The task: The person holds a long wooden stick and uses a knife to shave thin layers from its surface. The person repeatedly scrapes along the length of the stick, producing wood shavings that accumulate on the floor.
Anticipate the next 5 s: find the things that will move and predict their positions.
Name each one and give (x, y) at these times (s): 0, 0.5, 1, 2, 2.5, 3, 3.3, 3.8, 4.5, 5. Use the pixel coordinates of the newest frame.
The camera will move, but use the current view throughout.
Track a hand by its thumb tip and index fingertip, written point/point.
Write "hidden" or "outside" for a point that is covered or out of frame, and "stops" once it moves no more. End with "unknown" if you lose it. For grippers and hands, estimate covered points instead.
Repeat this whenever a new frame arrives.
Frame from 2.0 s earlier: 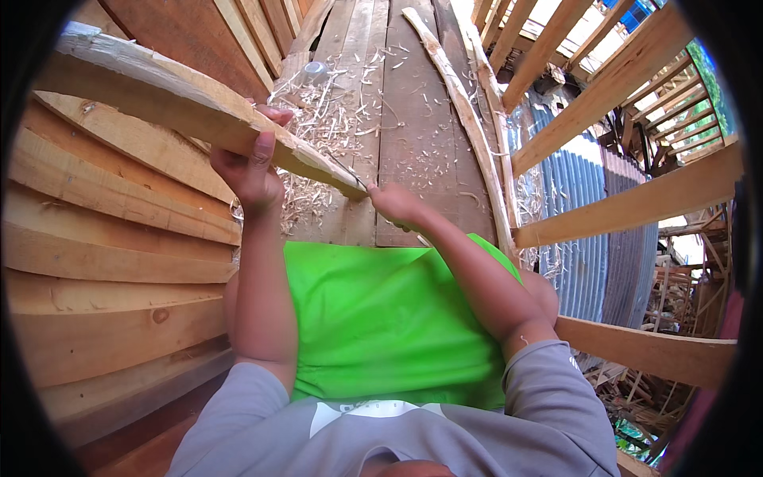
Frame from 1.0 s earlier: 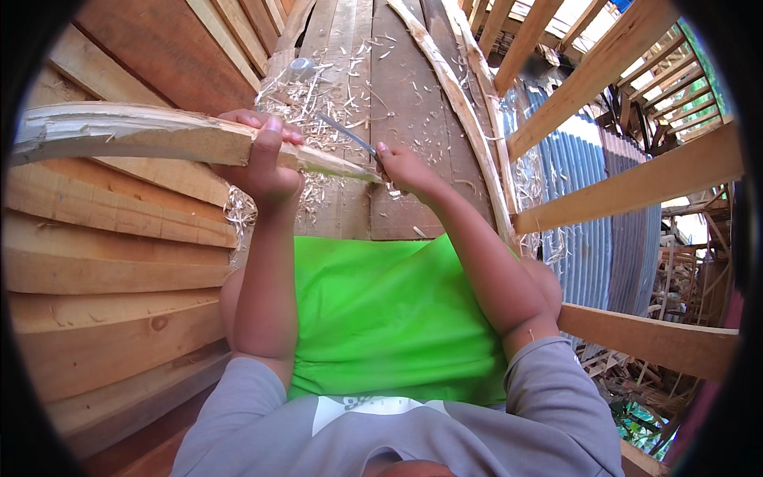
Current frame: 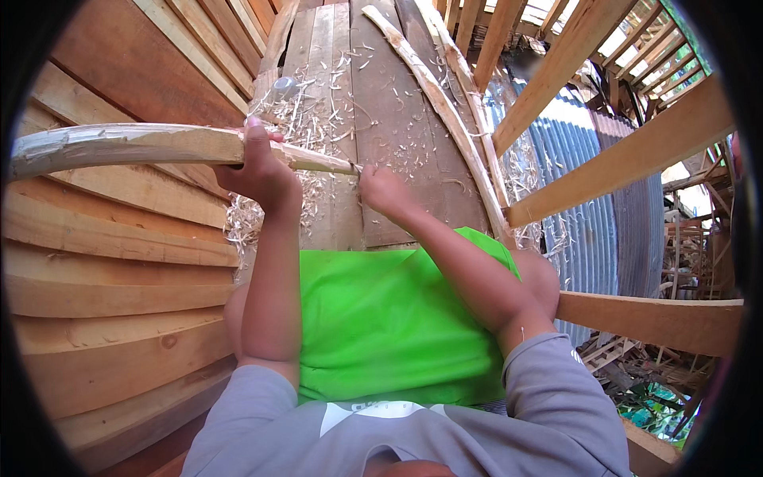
long carved wooden stick: (215, 145) (221, 134) (223, 133) (215, 135) (211, 140) (221, 132) stops
thin-bladed knife: (356, 168) (358, 156) (364, 161) (362, 163) (345, 160) (365, 158) (362, 156) (350, 158) (361, 152) (361, 158)
left hand: (254, 118)/(242, 124) (262, 105)/(236, 114) (264, 108)/(233, 117) (260, 107)/(239, 117) (257, 109)/(240, 120) (261, 105)/(238, 116) (263, 109)/(253, 106) (261, 112)/(256, 119) stops

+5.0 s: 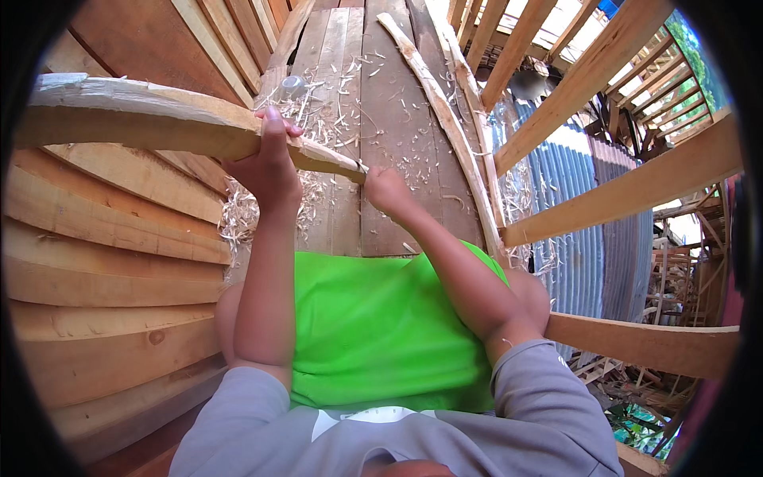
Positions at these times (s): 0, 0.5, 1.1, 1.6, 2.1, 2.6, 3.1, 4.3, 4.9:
thin-bladed knife: (361, 167) (339, 158) (382, 175) (363, 167) (356, 166) (350, 165) (351, 161) (351, 166) (381, 175)
left hand: (273, 111)/(268, 118) (271, 109)/(269, 114) (275, 105)/(270, 111) (282, 124)/(273, 121) (283, 122)/(274, 122) (279, 120)/(277, 125) (279, 114)/(276, 116) (270, 113)/(269, 115) (277, 106)/(276, 110)
right hand: (369, 165)/(374, 185) (367, 163)/(369, 183) (384, 177)/(390, 194) (375, 170)/(380, 191) (369, 164)/(372, 182) (368, 172)/(373, 187) (367, 164)/(374, 183) (365, 165)/(372, 184) (384, 184)/(385, 195)

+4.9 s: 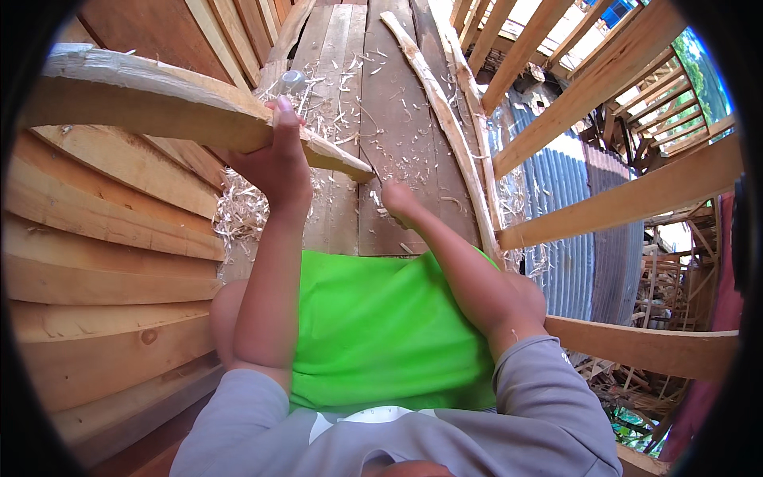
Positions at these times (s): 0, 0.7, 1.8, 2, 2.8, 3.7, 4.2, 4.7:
thin-bladed knife: (377, 175) (364, 162) (364, 163) (343, 158) (351, 155) (352, 158) (356, 157) (366, 164)
left hand: (282, 102)/(280, 105) (282, 91)/(259, 100) (274, 98)/(239, 106) (267, 103)/(239, 110) (272, 100)/(239, 106) (264, 107)/(238, 107) (290, 103)/(280, 105) (292, 105)/(282, 108)
right hand: (380, 184)/(380, 195) (373, 170)/(372, 191) (367, 165)/(367, 191) (353, 168)/(356, 179) (355, 165)/(356, 180) (360, 163)/(366, 190) (367, 166)/(372, 190) (373, 171)/(379, 197)

